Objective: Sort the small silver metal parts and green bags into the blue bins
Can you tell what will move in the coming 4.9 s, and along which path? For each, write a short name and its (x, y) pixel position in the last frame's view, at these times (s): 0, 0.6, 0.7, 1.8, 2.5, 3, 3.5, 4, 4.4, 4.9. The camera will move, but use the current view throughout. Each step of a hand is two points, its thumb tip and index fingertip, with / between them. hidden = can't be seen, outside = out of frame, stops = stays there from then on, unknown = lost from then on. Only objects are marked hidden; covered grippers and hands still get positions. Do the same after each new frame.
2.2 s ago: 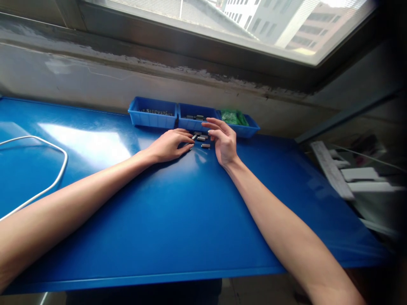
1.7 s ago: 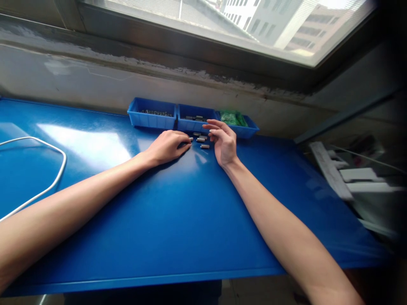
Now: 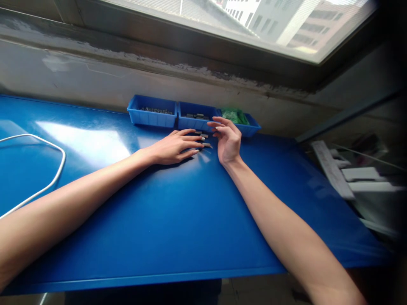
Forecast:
small silver metal cylinder: (207, 145) (197, 144) (196, 145) (200, 119) hidden hidden hidden hidden hidden hidden
small silver metal cylinder: (202, 138) (202, 138) (202, 138) (202, 138) (199, 138) (188, 129) (191, 131) (200, 119) hidden hidden
small silver metal cylinder: (205, 136) (205, 136) (205, 136) (205, 136) (205, 136) (205, 136) (205, 136) (205, 136) (205, 136) (196, 133)
left hand: (196, 153)/(206, 148) (197, 151)/(200, 151) (196, 148)/(197, 151) (196, 131)/(194, 128) (197, 151)/(203, 144) (191, 130)/(189, 125) (196, 132)/(184, 122) (197, 135)/(189, 125) (191, 128)/(188, 125) (190, 128)/(188, 126)
right hand: (219, 127)/(214, 118) (217, 127)/(210, 121) (217, 127)/(210, 121) (208, 132)/(203, 119) (215, 128)/(210, 116) (208, 130)/(204, 121) (200, 143)/(191, 127) (210, 136)/(202, 117) (206, 134)/(200, 132) (197, 135)/(195, 135)

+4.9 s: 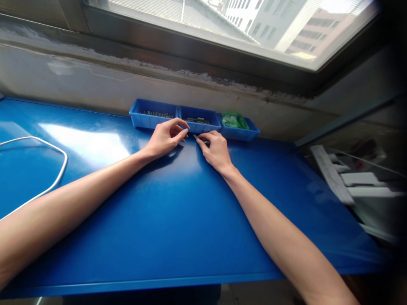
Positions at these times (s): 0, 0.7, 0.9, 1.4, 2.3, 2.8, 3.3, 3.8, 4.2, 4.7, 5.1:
small silver metal cylinder: (196, 137) (199, 136) (200, 135) (209, 117) hidden hidden hidden hidden hidden hidden hidden
small silver metal cylinder: (197, 136) (197, 136) (197, 136) (197, 136) (194, 138) (200, 133) (199, 120) hidden hidden hidden hidden
left hand: (190, 132)/(189, 130) (189, 145)/(191, 143) (190, 144)/(192, 142) (188, 140)/(192, 138) (185, 137)/(190, 136) (185, 139)/(190, 138) (185, 139)/(190, 139) (184, 142)/(191, 140) stops
right hand: (197, 139)/(195, 139) (196, 137)/(198, 134) (200, 138)/(202, 131) (211, 123)/(215, 117) (195, 142)/(192, 138) (202, 133)/(203, 129) (202, 130)/(205, 121) (198, 139)/(199, 132) (196, 142)/(197, 136) (199, 143)/(196, 139) (196, 145)/(193, 142)

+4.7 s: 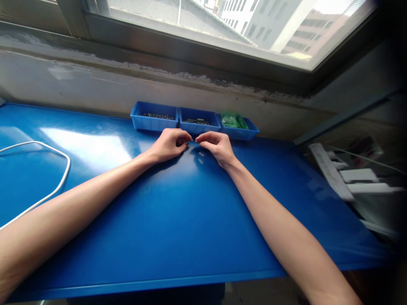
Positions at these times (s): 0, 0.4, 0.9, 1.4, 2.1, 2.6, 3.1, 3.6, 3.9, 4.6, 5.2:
blue plastic bin: (155, 117) (155, 117) (155, 117) (155, 117) (154, 117) (154, 122) (152, 123) (149, 123) (148, 128) (170, 133) (184, 130)
bunch of small silver screws: (158, 116) (158, 116) (158, 116) (158, 116) (156, 119) (155, 121) (150, 128) (148, 130) (146, 137) hidden hidden
left hand: (185, 144)/(193, 142) (183, 144)/(193, 143) (183, 142)/(192, 143) (181, 142)/(191, 141) (164, 131)/(173, 120) (155, 134)/(158, 118) (147, 144)/(141, 92) (147, 145)/(133, 103) (141, 148)/(139, 103) (170, 148)/(177, 102) (186, 155)/(175, 100)
right hand: (200, 144)/(197, 141) (197, 146)/(193, 143) (196, 146)/(192, 145) (196, 146)/(192, 145) (180, 136)/(177, 119) (170, 133)/(168, 130) (172, 138)/(169, 142) (168, 142)/(162, 134) (162, 152)/(163, 130) (171, 168)/(191, 123) (171, 163)/(184, 132)

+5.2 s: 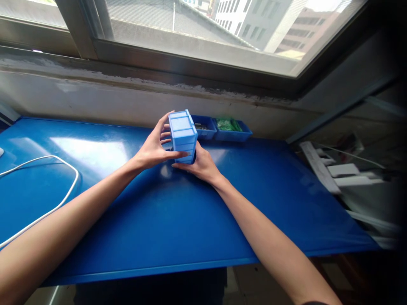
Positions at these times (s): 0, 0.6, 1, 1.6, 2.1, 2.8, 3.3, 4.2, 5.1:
blue plastic bin: (183, 137) (193, 138) (180, 136) (140, 128) (146, 122) (164, 123) stops
blue plastic bin: (203, 128) (203, 128) (203, 128) (203, 128) (203, 128) (197, 131) (198, 128) (159, 131) (224, 141)
bunch of silver metal cylinders: (201, 126) (201, 126) (201, 126) (201, 126) (201, 126) (191, 130) (194, 129) (161, 133) hidden
left hand: (186, 158)/(174, 110) (197, 154)/(192, 105) (187, 146)/(176, 104) (131, 122)/(112, 97) (163, 140)/(168, 131) (167, 134)/(169, 128) (176, 141)/(171, 119) (168, 146)/(162, 123) (223, 156)/(218, 126)
right hand: (173, 166)/(183, 137) (171, 168)/(175, 142) (171, 168)/(178, 139) (164, 141)/(162, 142) (198, 133)/(195, 128) (198, 138)/(195, 138) (201, 137)/(198, 137) (208, 139)/(203, 135) (231, 133)/(210, 136)

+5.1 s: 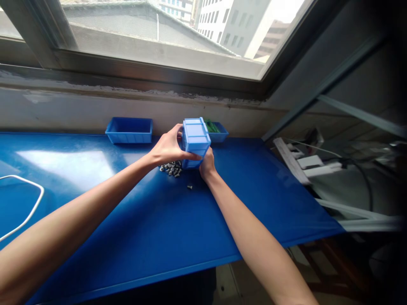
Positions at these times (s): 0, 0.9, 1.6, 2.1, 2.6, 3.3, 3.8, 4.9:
blue plastic bin: (195, 142) (196, 141) (167, 131) (141, 126) (190, 129) (188, 131) (157, 117) (172, 130)
left hand: (195, 157)/(191, 128) (199, 153)/(192, 120) (171, 134)/(163, 110) (144, 135)/(146, 112) (189, 152)/(184, 103) (192, 138)/(181, 103) (159, 123)/(141, 106) (155, 138)/(157, 127)
right hand: (204, 135)/(188, 138) (190, 146)/(188, 151) (183, 148)/(180, 149) (163, 152)/(162, 136) unknown

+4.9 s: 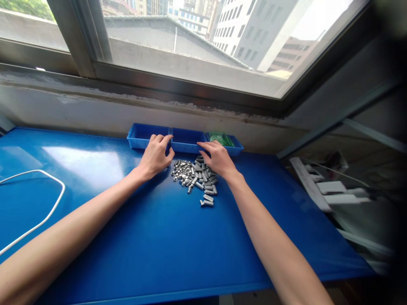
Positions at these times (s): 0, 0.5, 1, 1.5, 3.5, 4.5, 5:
blue plastic bin: (227, 146) (227, 146) (240, 153) (250, 163) (198, 157) (250, 137) (241, 148)
bunch of small green bags: (221, 140) (221, 140) (229, 144) (215, 135) (199, 170) stops
left hand: (171, 147)/(174, 136) (185, 154)/(192, 148) (189, 155)/(193, 146) (205, 164)/(189, 125) (190, 156)/(183, 105) (212, 149)/(199, 104) (205, 157)/(200, 147)
right hand: (201, 150)/(195, 142) (217, 153)/(217, 145) (223, 154)/(224, 149) (208, 148)/(206, 144) (213, 152)/(201, 147) (231, 152)/(233, 150) (240, 157)/(239, 153)

